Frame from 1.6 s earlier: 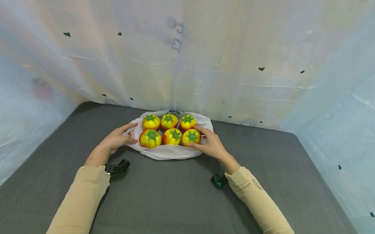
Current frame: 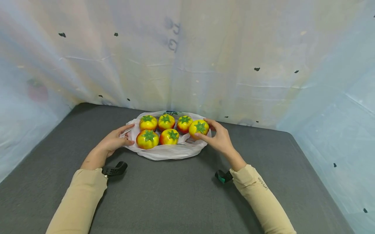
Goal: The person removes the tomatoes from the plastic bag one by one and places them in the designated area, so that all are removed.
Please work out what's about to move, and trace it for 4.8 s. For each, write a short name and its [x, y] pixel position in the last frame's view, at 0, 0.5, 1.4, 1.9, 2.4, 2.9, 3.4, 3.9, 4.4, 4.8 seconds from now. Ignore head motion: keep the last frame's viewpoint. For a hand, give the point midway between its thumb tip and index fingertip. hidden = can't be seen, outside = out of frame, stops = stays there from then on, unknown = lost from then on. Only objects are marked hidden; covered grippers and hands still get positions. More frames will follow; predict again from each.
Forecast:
yellow-red tomato: [199, 129] [208, 123] [219, 122] [220, 125] stops
right hand: [198, 127] [208, 121] [220, 119] [221, 122] [222, 123] [224, 119] [218, 114] [208, 114] [197, 115] [189, 117]

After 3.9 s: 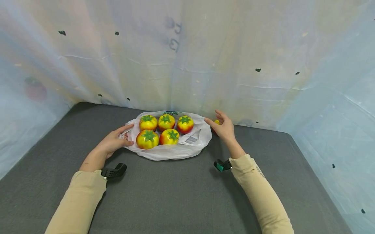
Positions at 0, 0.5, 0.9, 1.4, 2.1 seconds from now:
right hand: [208, 114] [197, 115] [190, 117] [183, 121] [186, 120]

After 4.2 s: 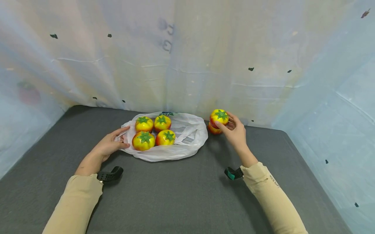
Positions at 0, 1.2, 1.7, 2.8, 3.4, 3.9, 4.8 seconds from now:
yellow-red tomato: [219, 118] [235, 124] [238, 128] stops
right hand: [219, 117] [236, 122] [240, 126] [239, 127] [241, 124] [233, 118] [212, 119]

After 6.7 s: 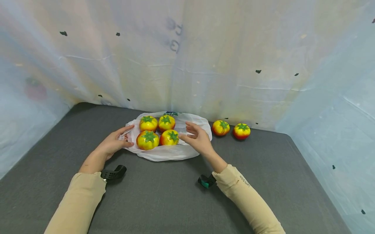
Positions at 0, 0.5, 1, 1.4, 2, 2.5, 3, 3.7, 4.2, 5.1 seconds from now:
yellow-red tomato: [169, 138] [169, 138] [170, 138] [170, 138] [177, 137] [183, 136] [191, 134] [205, 134] [217, 135] [232, 138]
right hand: [180, 129] [173, 133] [168, 136] [168, 137] [174, 135] [180, 133] [188, 132] [203, 131] [214, 132] [230, 135]

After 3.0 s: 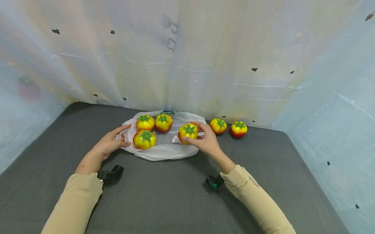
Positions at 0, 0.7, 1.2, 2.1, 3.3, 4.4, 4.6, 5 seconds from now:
yellow-red tomato: [188, 133] [202, 133] [214, 134] [229, 137] [247, 141] [258, 137] [258, 136] [258, 133]
right hand: [185, 131] [200, 130] [211, 130] [227, 133] [247, 138] [258, 134] [259, 132] [260, 129]

